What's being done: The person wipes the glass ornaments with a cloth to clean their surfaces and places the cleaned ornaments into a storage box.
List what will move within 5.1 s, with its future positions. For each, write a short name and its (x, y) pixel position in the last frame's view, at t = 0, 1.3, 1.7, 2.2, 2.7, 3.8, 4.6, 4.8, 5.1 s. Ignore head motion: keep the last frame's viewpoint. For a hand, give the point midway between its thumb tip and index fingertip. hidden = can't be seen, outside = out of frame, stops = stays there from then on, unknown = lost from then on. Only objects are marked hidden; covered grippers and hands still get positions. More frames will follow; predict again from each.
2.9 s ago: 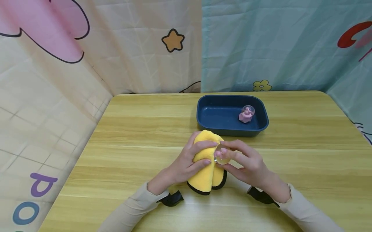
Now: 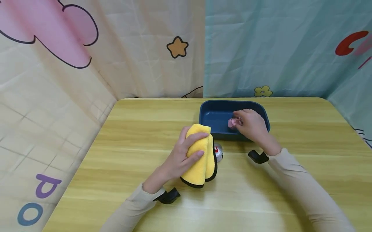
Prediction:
yellow cloth with black trim: (199, 155) (200, 157) (200, 157) (198, 155) (198, 155) (206, 162) stops
left hand: (206, 143) (207, 145) (207, 145) (205, 143) (205, 143) (215, 150) (208, 143) stops
right hand: (235, 118) (233, 115) (236, 115) (222, 155) (212, 154) (215, 156) (215, 151) (214, 153) (216, 156)

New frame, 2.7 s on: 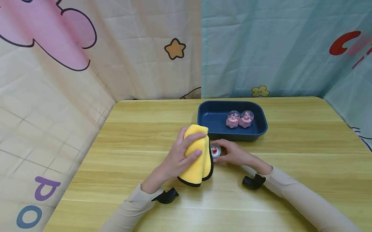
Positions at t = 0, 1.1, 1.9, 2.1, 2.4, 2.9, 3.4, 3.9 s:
yellow cloth with black trim: (196, 155) (204, 162) (202, 158) (201, 159) stops
left hand: (203, 143) (212, 150) (205, 144) (205, 145) (205, 146) (205, 146) (207, 149) (210, 153)

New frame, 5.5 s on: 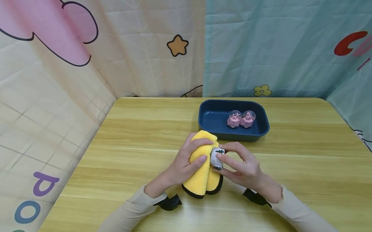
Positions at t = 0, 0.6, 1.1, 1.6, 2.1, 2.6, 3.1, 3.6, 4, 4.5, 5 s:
right hand: (215, 166) (216, 161) (216, 159) (216, 158) (216, 159) (217, 161) (217, 163) (217, 163) (217, 162) (217, 161) (218, 158)

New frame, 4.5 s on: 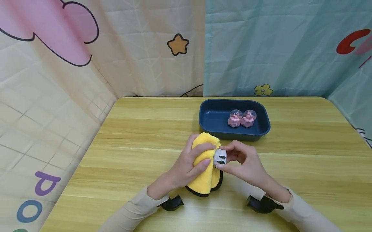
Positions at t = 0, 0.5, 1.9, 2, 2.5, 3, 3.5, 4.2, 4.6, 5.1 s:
right hand: (218, 160) (219, 158) (219, 166) (219, 165) (218, 168) (220, 165) (220, 162) (219, 162) (218, 163) (218, 165)

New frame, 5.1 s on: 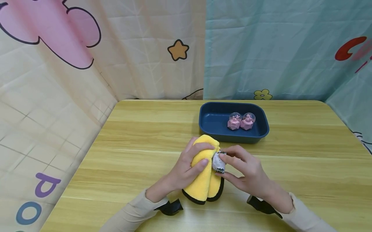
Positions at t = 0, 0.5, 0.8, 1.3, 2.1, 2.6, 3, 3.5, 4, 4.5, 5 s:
snow globe with white tree-patterned base: (218, 162) (217, 161) (218, 161) (220, 161) (222, 156) (224, 153) (228, 153) (224, 157) (224, 164) (219, 157) (220, 160)
right hand: (217, 167) (218, 167) (218, 166) (220, 164) (218, 157) (222, 151) (226, 146) (222, 153) (219, 165) (216, 158) (220, 162)

